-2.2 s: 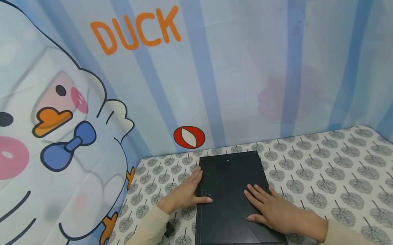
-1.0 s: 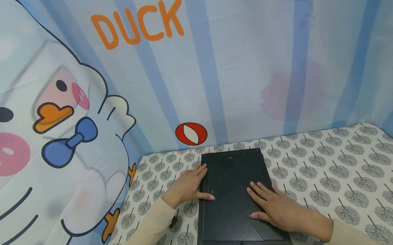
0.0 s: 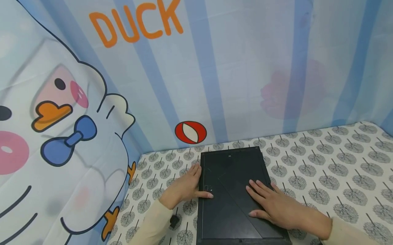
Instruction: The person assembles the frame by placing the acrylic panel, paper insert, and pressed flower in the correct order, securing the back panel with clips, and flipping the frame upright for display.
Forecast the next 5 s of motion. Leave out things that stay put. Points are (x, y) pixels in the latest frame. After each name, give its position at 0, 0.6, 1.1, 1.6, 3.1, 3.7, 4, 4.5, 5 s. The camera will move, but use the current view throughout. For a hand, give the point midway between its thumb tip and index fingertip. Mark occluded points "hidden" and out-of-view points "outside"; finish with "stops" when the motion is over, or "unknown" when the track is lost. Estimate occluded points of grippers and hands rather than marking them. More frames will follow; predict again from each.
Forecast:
left hand: (206, 175) (207, 187) unknown
right hand: (243, 195) (242, 184) (240, 161) (237, 158) stops

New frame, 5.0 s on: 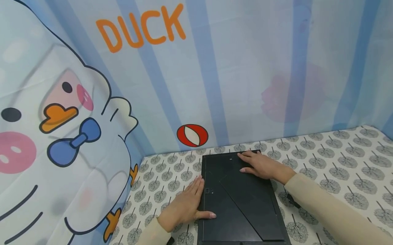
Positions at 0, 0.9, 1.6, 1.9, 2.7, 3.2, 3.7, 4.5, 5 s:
right hand: (236, 159) (244, 168) (265, 199) (268, 211) (269, 223) (268, 234) (267, 231) (268, 229) (266, 226)

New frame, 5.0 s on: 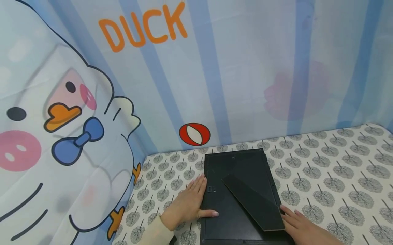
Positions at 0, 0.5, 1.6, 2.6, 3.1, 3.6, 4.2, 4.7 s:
right hand: (269, 225) (270, 223) (275, 225) (279, 217) (266, 177) (265, 163) (265, 163) (260, 164)

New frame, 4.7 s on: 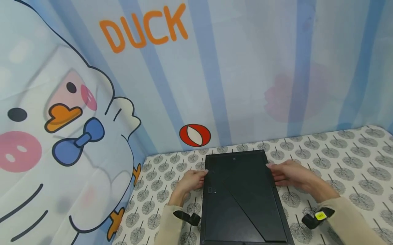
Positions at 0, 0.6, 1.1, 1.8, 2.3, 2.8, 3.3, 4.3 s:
black picture frame with kickstand: (241, 195) (241, 183) (243, 168) (242, 147) (242, 147) (242, 148) (246, 142) (248, 144)
left hand: (206, 168) (204, 159) (202, 148) (200, 146) (203, 143) (204, 145) (208, 150) (211, 156)
right hand: (261, 165) (264, 152) (271, 138) (278, 131) (277, 132) (254, 156) (251, 166) (255, 169)

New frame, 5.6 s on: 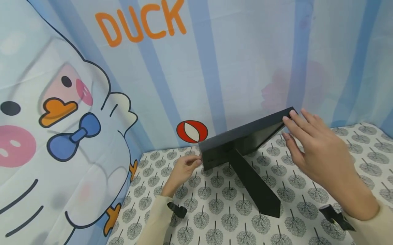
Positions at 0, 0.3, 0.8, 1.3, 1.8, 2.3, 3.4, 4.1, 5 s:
black picture frame with kickstand: (243, 140) (240, 141) (244, 146) (243, 148) (242, 147) (247, 149) (245, 158) (244, 156) (245, 149)
left hand: (203, 157) (204, 165) (215, 178) (212, 188) (214, 193) (231, 203) (218, 171) (206, 152) (208, 171)
right hand: (277, 125) (275, 120) (271, 110) (257, 133) (251, 139) (268, 127) (277, 140) (271, 162) (279, 135)

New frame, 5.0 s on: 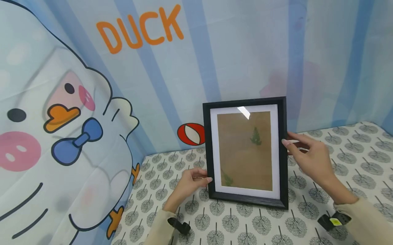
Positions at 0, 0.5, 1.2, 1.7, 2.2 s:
left hand: (209, 173) (208, 160) stops
right hand: (278, 136) (279, 147) (274, 149) stops

